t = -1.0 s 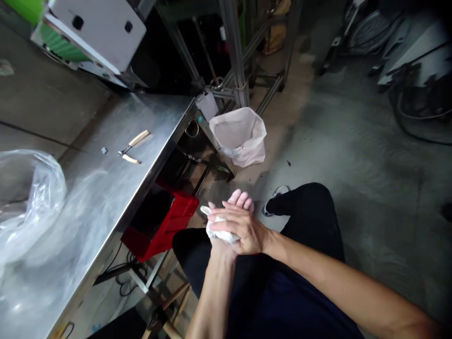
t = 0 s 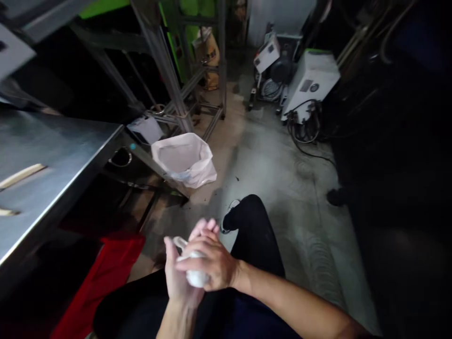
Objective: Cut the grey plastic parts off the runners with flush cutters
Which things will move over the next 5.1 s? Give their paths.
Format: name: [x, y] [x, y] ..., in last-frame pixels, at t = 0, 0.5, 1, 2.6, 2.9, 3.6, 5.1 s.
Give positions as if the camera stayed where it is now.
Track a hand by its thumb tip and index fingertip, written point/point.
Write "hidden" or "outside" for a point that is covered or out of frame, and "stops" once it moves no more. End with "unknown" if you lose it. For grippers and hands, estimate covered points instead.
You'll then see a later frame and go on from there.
crumpled white tissue: [196, 270] [252, 292] [249, 209] [180, 234] [183, 251] [208, 265] [214, 276]
left hand: [178, 235]/[206, 223] [194, 243]/[202, 239] [191, 244]/[199, 239] [174, 227]/[179, 222] [180, 237]/[189, 226] [214, 256]/[222, 253] [214, 275]/[219, 272]
right hand: [198, 261]/[192, 246] [248, 277]/[243, 276] [242, 217]/[241, 209] [233, 239]/[184, 248] [234, 210]/[195, 207] [246, 208]/[205, 188] [203, 257]/[200, 220]

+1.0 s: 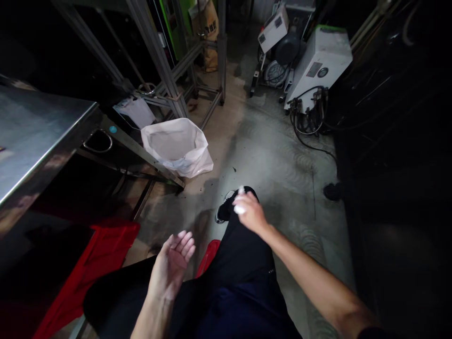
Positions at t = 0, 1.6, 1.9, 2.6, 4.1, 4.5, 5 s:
crumpled white tissue: [240, 202] [161, 229] [162, 248] [188, 263] [193, 276] [186, 264] [177, 275]
left hand: [177, 237]/[184, 232] [153, 221]/[160, 216] [158, 233]/[171, 220] [194, 254]/[205, 249] [193, 275]/[199, 271] [190, 254]/[193, 279] [164, 251]/[181, 229]
right hand: [232, 209]/[232, 201] [215, 236]/[160, 246] [219, 204]/[175, 200] [230, 205]/[186, 180] [184, 254]/[177, 217] [192, 250]/[187, 215] [153, 322]/[139, 268]

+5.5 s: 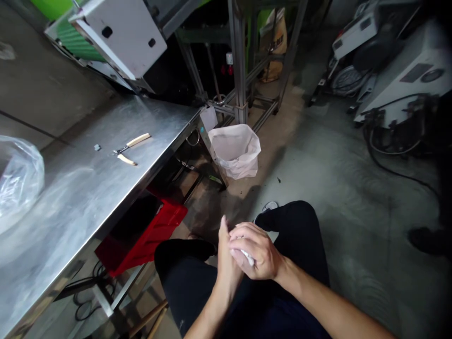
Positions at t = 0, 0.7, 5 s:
left hand: [249, 231]/[226, 213] [237, 227]/[210, 204] unknown
right hand: [238, 258]/[229, 255] [232, 248]/[235, 249] unknown

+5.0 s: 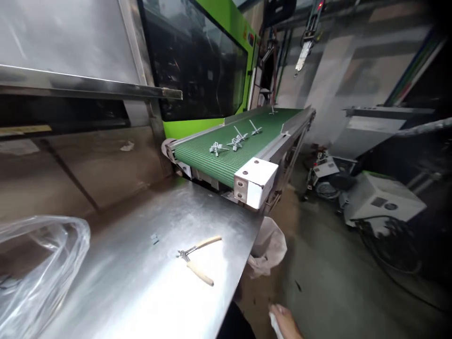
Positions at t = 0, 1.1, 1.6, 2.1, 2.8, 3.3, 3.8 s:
crumpled white tissue: hidden [116, 229] [218, 204] [175, 192] stops
grey plastic runner with parts: [218, 149] [218, 149] [218, 149] [218, 149] [218, 149] [218, 149] [140, 209]

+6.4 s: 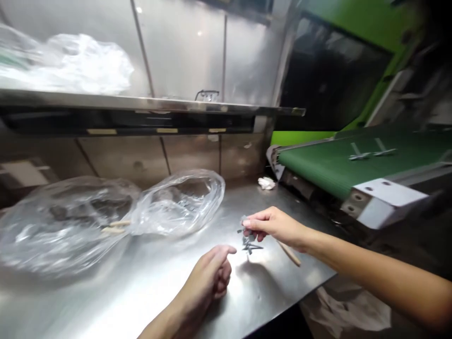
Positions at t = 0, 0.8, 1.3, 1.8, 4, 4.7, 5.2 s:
grey plastic runner with parts: [250, 248] [250, 248] [250, 248] [250, 248] [227, 249] [243, 228] [221, 255]
grey plastic runner with parts: [359, 154] [359, 154] [315, 183] [265, 216] hidden [253, 229] [253, 229]
right hand: [245, 223]/[245, 233] [238, 230]/[233, 227] [337, 146]/[342, 140] [274, 215]/[268, 215] [229, 248]/[220, 235] [235, 235]/[230, 222] [222, 258]/[215, 248]

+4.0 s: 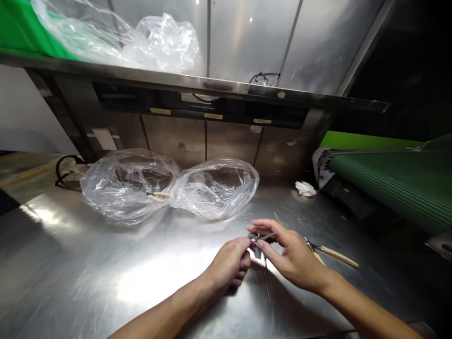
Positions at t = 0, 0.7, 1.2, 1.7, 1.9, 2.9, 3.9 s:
flush cutters with cream handles: [326, 252] [326, 252] [326, 252] [326, 252] [326, 252] hidden [253, 249]
grey plastic runner with parts: [257, 243] [274, 228] [248, 247] [242, 241] [239, 248] [236, 245] [238, 227]
left hand: [251, 235]/[253, 251] [207, 204]/[206, 215] unknown
right hand: [261, 244]/[252, 227] [265, 232]/[261, 217] [249, 250]/[243, 239] [247, 247]/[237, 245] [242, 248]/[238, 239] unknown

